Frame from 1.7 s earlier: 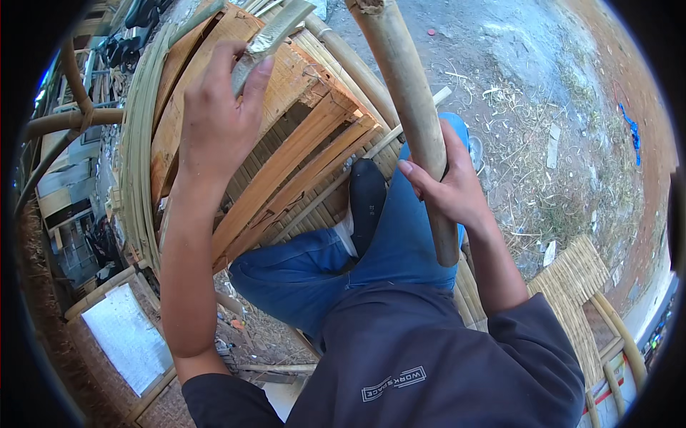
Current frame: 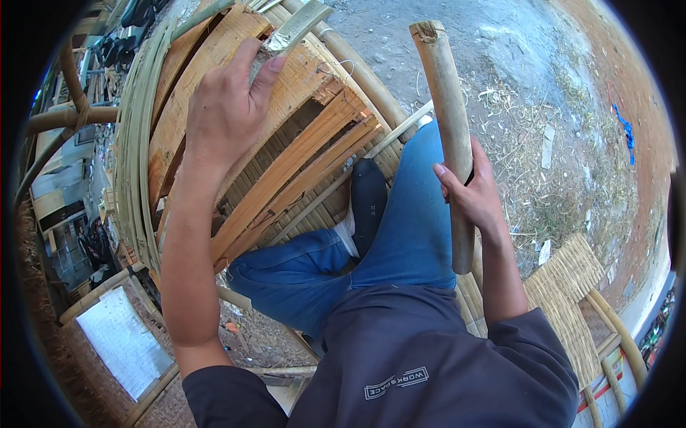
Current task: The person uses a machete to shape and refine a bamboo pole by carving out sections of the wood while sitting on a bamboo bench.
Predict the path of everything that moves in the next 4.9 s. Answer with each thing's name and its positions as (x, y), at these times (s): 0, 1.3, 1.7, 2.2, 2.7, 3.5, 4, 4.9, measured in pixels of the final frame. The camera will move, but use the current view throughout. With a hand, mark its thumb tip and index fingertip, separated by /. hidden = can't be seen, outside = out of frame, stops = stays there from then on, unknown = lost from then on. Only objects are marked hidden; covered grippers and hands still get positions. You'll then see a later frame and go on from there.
thick notched bamboo pole: hidden (430, 102) (437, 105) (443, 116) (446, 116) (277, 173) (247, 190) (241, 176)
long split bamboo strip: (264, 56) (267, 60) (267, 58) (267, 55) (216, 23) (204, 84) (204, 76) (212, 67)
left hand: (284, 57)/(260, 58) (286, 62)/(265, 58) (285, 61)/(263, 59) (285, 57)/(261, 58) (239, 18)/(223, 36) (246, 71)/(221, 65) (241, 65)/(214, 62) (237, 63)/(215, 41)

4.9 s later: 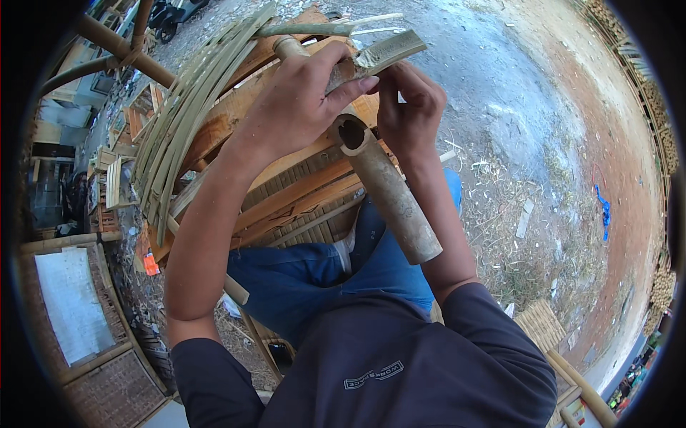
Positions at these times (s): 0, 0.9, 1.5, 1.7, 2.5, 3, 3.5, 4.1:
long split bamboo strip: (341, 75) (355, 83) (362, 90) (361, 92) (371, 103) (368, 109) (375, 120) (379, 127)
left hand: (371, 83)/(349, 59) (387, 92)/(366, 67) (391, 99)/(369, 77) (394, 103)/(372, 81) (394, 114)/(375, 91) (396, 119)/(381, 92) (393, 136)/(376, 110) (399, 144)/(389, 114)
right hand: (379, 76)/(374, 72) (398, 81)/(390, 68) (396, 87)/(390, 88) (398, 88)/(387, 92) (405, 100)/(400, 95) (404, 108)/(398, 102) (408, 128)/(399, 130) (415, 127)/(408, 120)

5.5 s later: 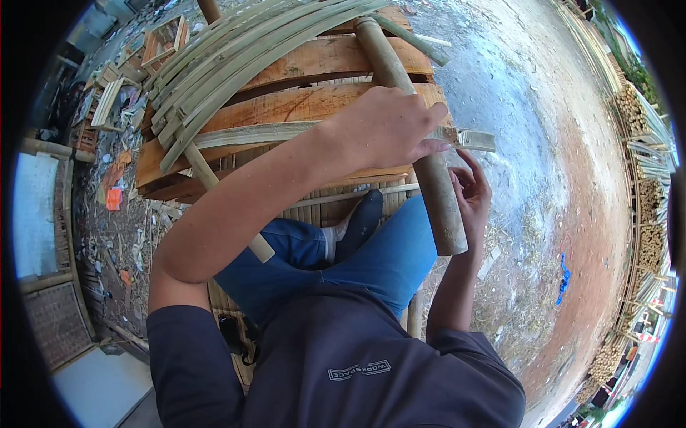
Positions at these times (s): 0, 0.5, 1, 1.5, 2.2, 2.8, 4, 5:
long split bamboo strip: (305, 131) (332, 124) stops
left hand: (445, 147)/(423, 121) (446, 309)/(468, 318) (236, 137)/(251, 119) (140, 219)/(128, 201) (191, 197)/(161, 172) (196, 194)/(166, 172) (214, 198)/(180, 176) (212, 254)/(203, 248)
right hand: (447, 174)/(458, 151) (451, 175)/(447, 160) (467, 170)/(463, 155) (471, 158)/(491, 141) (440, 169)/(469, 146) (428, 183)/(446, 171) (414, 188)/(429, 168) (410, 190)/(422, 166)

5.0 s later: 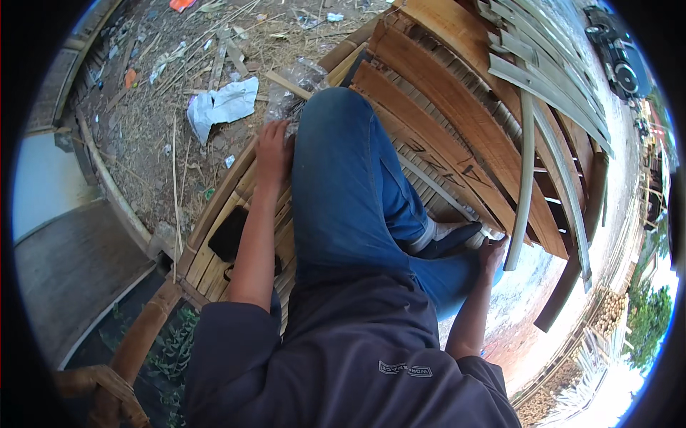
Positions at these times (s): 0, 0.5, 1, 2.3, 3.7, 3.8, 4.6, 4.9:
black-handled machete: hidden hidden hidden hidden hidden hidden (200, 66) outside
left hand: (292, 135)/(288, 119) (305, 122)/(306, 113) (308, 128)/(309, 120) (289, 124)/(284, 120) (289, 124)/(291, 127) (292, 124)/(293, 126) (141, 151)/(135, 152) unknown
right hand: (487, 240)/(507, 233) (487, 241)/(509, 239) (491, 235)/(512, 236) (492, 237)/(516, 245) (490, 236)/(495, 239) (490, 237)/(494, 241) (493, 238)/(489, 240) (499, 243)/(513, 247)

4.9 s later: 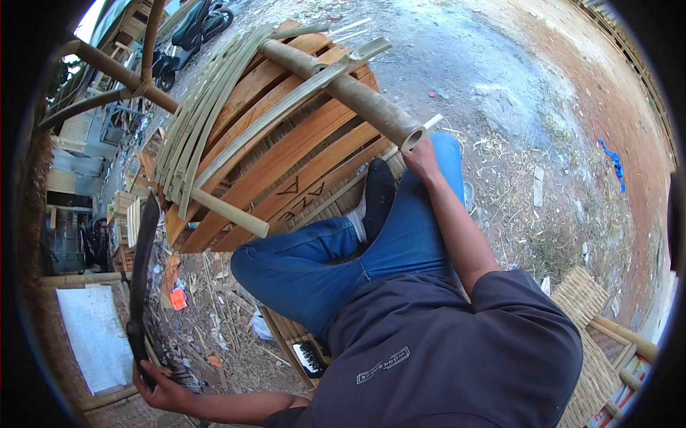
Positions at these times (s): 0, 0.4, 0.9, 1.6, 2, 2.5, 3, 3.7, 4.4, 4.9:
long split bamboo strip: (279, 111) (279, 111) (279, 111) (243, 141) (354, 66) (255, 131) (284, 112) (293, 102) (295, 97) (295, 97)
black-handled machete: (139, 284) (121, 202) (238, 160) (263, 138) (272, 122) (291, 110) (292, 149) (313, 159) (216, 124) (498, 93)
left hand: (142, 362)/(138, 360) (112, 332)/(92, 327) (175, 291)/(110, 281) (172, 297)/(113, 280) (192, 294)/(121, 244) (224, 266)/(118, 221) (278, 294)/(202, 294) (313, 292)/(244, 293) (202, 282)/(176, 277) (471, 197)/(450, 162)
right hand: (401, 142)/(413, 121) (401, 141)/(415, 121) (401, 142)/(414, 122) (387, 40)/(376, 40) (377, 42)/(373, 49) (375, 44)/(371, 52) (366, 45)/(369, 55) (366, 50)/(369, 60) (427, 49)/(418, 46) (473, 154)/(444, 160)

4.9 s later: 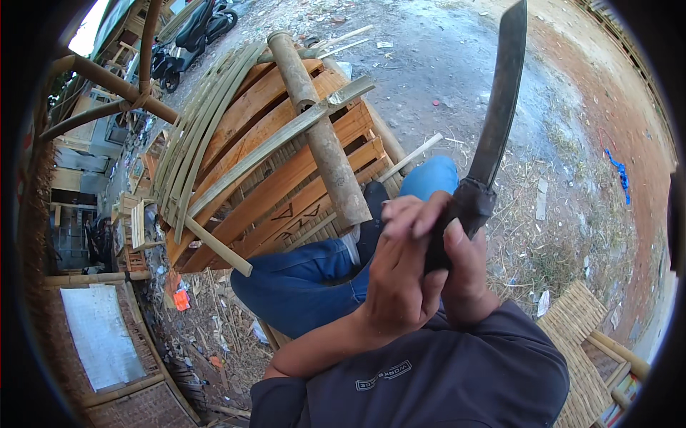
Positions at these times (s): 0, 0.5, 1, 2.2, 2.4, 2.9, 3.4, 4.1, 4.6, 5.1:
long split bamboo strip: (273, 144) (285, 134) (291, 130) (296, 126) (297, 125) stops
black-handled machete: (491, 150) (479, 124) (452, 160) (455, 132) (460, 130) (459, 133) (454, 142) (435, 159) (436, 151) (446, 149)
left hand: (444, 268)/(431, 221) (283, 145)/(272, 130) (301, 133)/(287, 130) (306, 130)/(289, 129) (307, 130)/(290, 128) (305, 130)/(292, 122) (307, 130)/(293, 123) (310, 129)/(290, 129) (309, 129)/(293, 120) (309, 127)/(295, 118)
right hand: (449, 230)/(419, 229) (435, 182)/(441, 187) (484, 208)/(489, 202) (515, 168)/(518, 164) (523, 168)/(527, 164) (526, 176)/(527, 169) (507, 180)/(518, 180) (473, 199)/(465, 235) (477, 185)/(462, 228) (481, 184)/(467, 225)

